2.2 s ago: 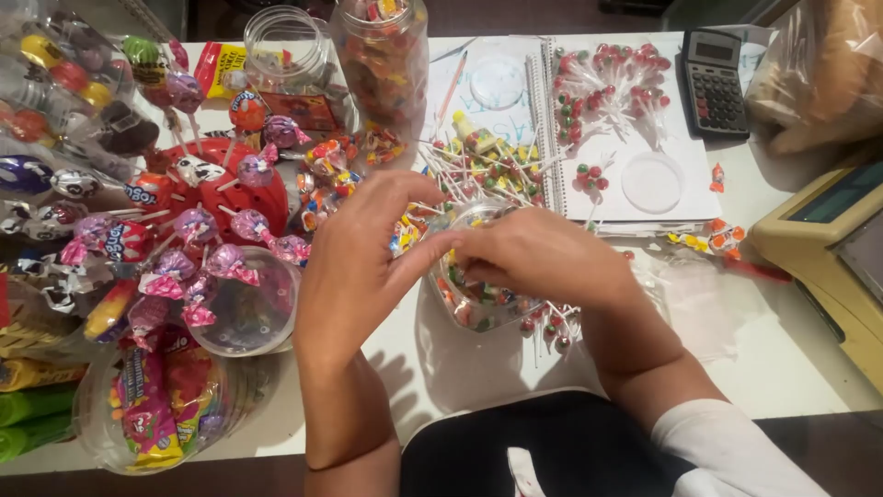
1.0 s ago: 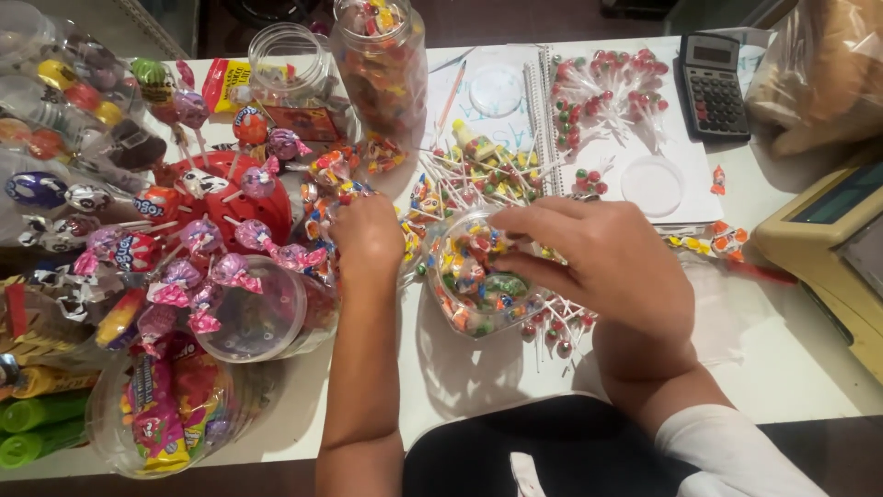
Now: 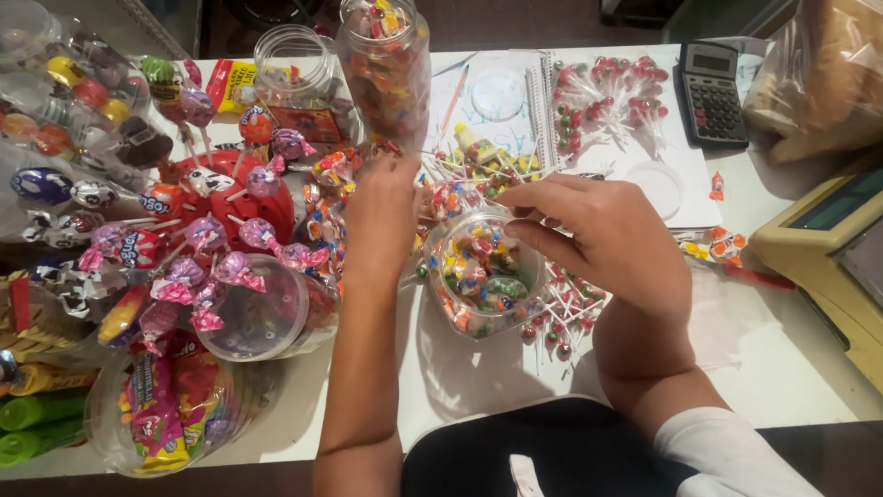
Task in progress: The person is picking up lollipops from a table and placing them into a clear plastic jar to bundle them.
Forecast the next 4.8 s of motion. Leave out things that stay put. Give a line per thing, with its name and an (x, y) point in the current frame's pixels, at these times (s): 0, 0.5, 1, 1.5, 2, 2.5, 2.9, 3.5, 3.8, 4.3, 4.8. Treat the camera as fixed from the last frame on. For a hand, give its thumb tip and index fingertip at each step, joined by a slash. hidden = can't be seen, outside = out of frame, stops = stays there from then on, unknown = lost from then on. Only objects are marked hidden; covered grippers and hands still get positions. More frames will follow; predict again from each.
clear plastic candy jar: (484, 273) (484, 273) (484, 273) (484, 273) (484, 273) (484, 273) (484, 273) (484, 273) (505, 264) (509, 259) (502, 229)
handful of pink and blue wrapped candies: (439, 196) (446, 198) (460, 186) (495, 240) (492, 251) (487, 246) (483, 251) (492, 254) hidden hidden hidden
left hand: (419, 193)/(413, 174) (453, 214)/(432, 205) (450, 209)/(457, 159) (497, 274)/(503, 210) (471, 235)/(465, 186) (466, 235)/(457, 187) (466, 236)/(457, 187) (467, 235)/(466, 207) (506, 280)/(499, 286) (576, 321)/(516, 314) (545, 279)/(511, 259)
right hand: (508, 227)/(508, 208) (514, 221)/(519, 193) (512, 201)/(517, 128) (531, 262)/(514, 243) (521, 249)/(540, 246) (506, 253)/(532, 251) (495, 259)/(505, 258) (545, 223)/(524, 200) (651, 198)/(662, 171) (568, 191)/(568, 158) (516, 243)/(518, 194)

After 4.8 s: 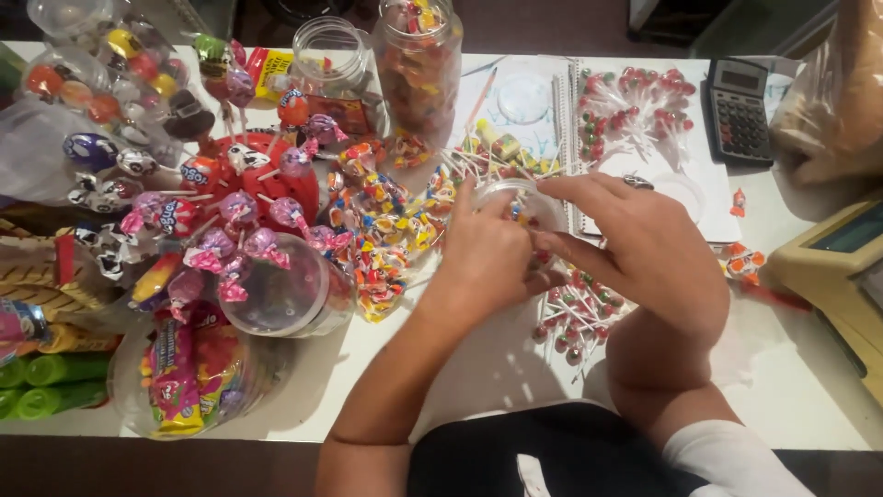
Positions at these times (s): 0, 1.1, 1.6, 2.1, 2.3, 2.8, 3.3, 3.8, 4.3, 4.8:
handful of yellow and blue wrapped candies: hidden (373, 164) (524, 192) (521, 213) (518, 208) (524, 212) hidden hidden hidden hidden
handful of colorful wrapped candies: hidden hidden hidden hidden hidden hidden hidden hidden (408, 149) (526, 215)
left hand: (560, 280)/(528, 258) (401, 179)/(395, 146) (518, 209)/(526, 161) (517, 236)/(512, 240) (536, 246)/(529, 250) (542, 241)/(516, 243) (412, 204)/(430, 209) (406, 202)/(418, 212) (397, 209)/(421, 177) (511, 220)/(522, 205)
right hand: (538, 238)/(543, 192) (559, 207)/(567, 178) (548, 214)/(546, 186) (560, 220)/(555, 196) (564, 215)/(561, 188) (561, 212)/(561, 189) (556, 220)/(557, 196) (555, 221)/(559, 194) (557, 207)/(559, 183) (567, 199)/(569, 173)

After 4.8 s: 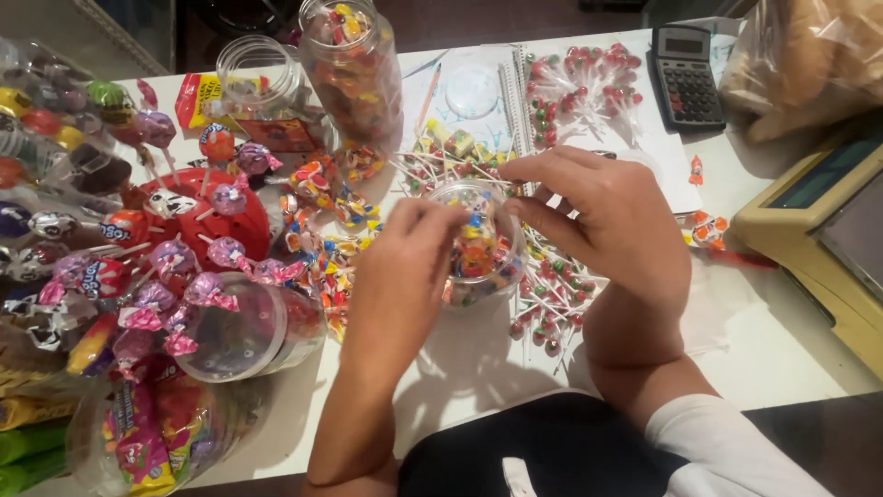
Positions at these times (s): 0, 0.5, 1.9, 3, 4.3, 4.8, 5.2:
handful of pink and yellow wrapped candies: hidden hidden hidden hidden (312, 197) (391, 167) (418, 192)
left hand: (457, 231)/(467, 213) (472, 239)/(469, 240) (378, 194)/(365, 171) (408, 212)/(415, 184) (339, 204)/(351, 210) (356, 210)/(367, 163) (436, 247)/(442, 225)
right hand: (506, 205)/(505, 178) (500, 209)/(504, 179) (496, 209)/(499, 180) (477, 222)/(487, 215) (518, 193)/(508, 177) (467, 213)/(452, 173) (442, 240)/(418, 196)

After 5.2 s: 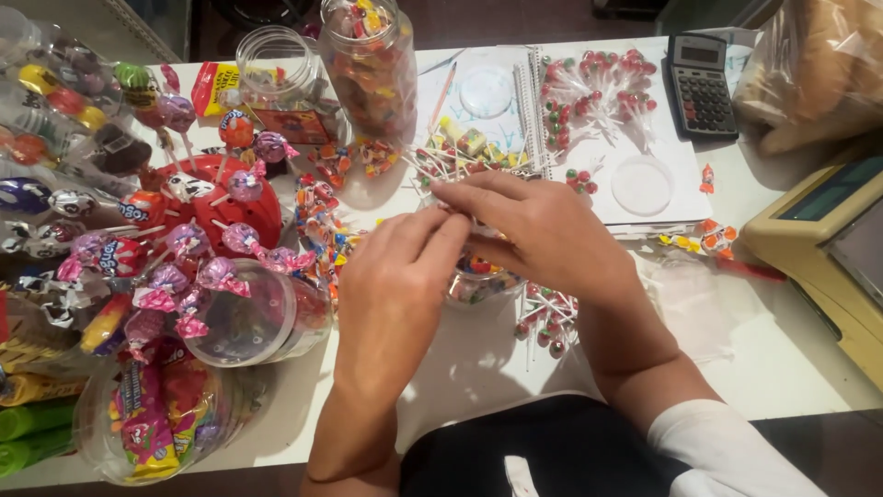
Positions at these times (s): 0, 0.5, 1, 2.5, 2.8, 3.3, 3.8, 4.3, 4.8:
handful of pink and yellow wrapped candies: (437, 186) (467, 218) (473, 225) hidden hidden hidden hidden hidden hidden
handful of orange and yellow wrapped candies: hidden hidden hidden hidden hidden hidden (402, 252) (437, 219) (452, 217)
left hand: (453, 242)/(461, 219) (418, 204)/(411, 193) (411, 205)/(403, 197) (448, 276)/(437, 199) (452, 278)/(438, 208) (380, 239)/(389, 240) (369, 239)/(384, 243) (431, 231)/(426, 210) (474, 272)/(473, 264)
right hand: (459, 235)/(437, 189) (498, 221)/(491, 223) (513, 221)/(503, 239) (454, 232)/(460, 231) (465, 240)/(450, 253) (510, 196)/(493, 184) (522, 195)/(519, 177) (519, 195)/(515, 171) (523, 190)/(520, 166)

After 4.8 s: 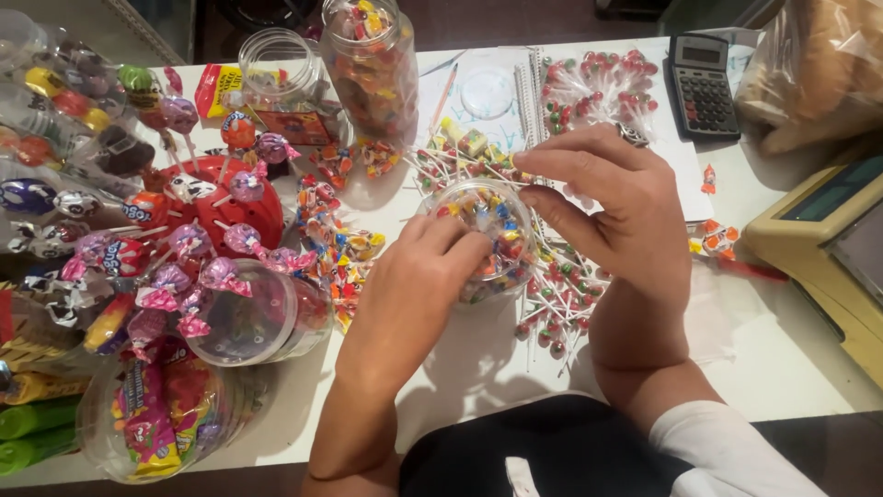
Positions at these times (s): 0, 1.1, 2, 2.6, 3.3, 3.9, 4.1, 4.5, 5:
bundle of red and green lollipops: (582, 184) (582, 184) (574, 179) (484, 190) (446, 213) (461, 188) (468, 189) (472, 207) (482, 212)
left hand: (474, 271)/(473, 262) (509, 234)/(509, 214) (425, 224)/(415, 206) (419, 215)/(416, 198) (436, 224)/(430, 196) (431, 213)/(435, 181) (440, 207)/(456, 169) (434, 213)/(457, 173) (426, 213)/(443, 193)
right hand: (523, 187)/(519, 164) (603, 141)/(610, 134) (546, 196)/(558, 172) (472, 206)/(461, 158) (478, 207)/(427, 185) (547, 176)/(492, 124) (520, 192)/(479, 161) (478, 224)/(453, 177) (488, 227)/(461, 195)

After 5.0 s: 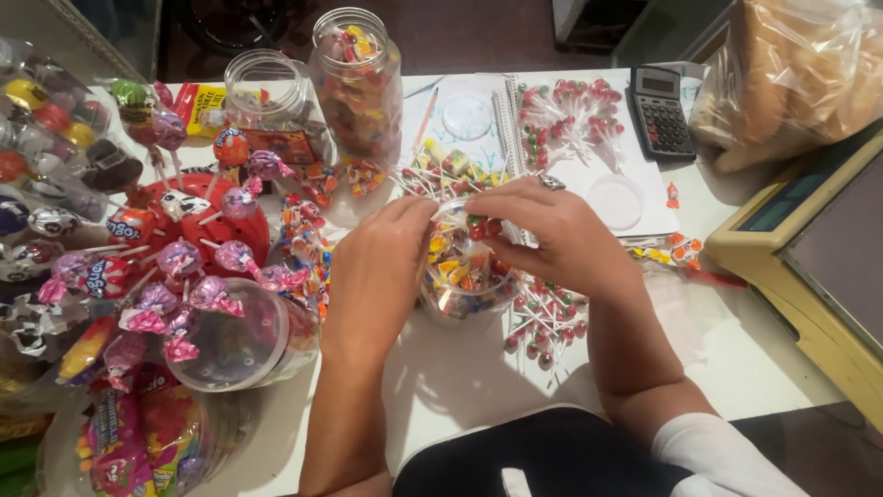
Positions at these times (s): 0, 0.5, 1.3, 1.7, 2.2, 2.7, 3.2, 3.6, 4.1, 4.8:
bundle of red and green lollipops: (480, 225) (477, 226) (456, 222) (444, 222) (456, 213) (470, 214) stops
bundle of red lollipops in clear wrappers: hidden hidden hidden hidden hidden (621, 125) (612, 136) (642, 115) (490, 229) (493, 248)
left hand: (426, 227)/(440, 208) (429, 235)/(436, 220) (502, 292)/(446, 261) (499, 304)/(442, 265) (443, 242)/(444, 233) (433, 215)/(432, 206) (435, 221)/(429, 209) (432, 220)/(425, 207) (498, 261)/(492, 192) (529, 265)/(506, 227)
right hand: (486, 239)/(461, 209) (484, 234)/(461, 210) (465, 224)/(458, 204) (459, 228)/(447, 206) (497, 205)/(472, 212) (641, 134)/(650, 105) (619, 150)/(619, 148) (652, 126)/(654, 119) (535, 238)/(531, 222) (545, 217)/(532, 199)

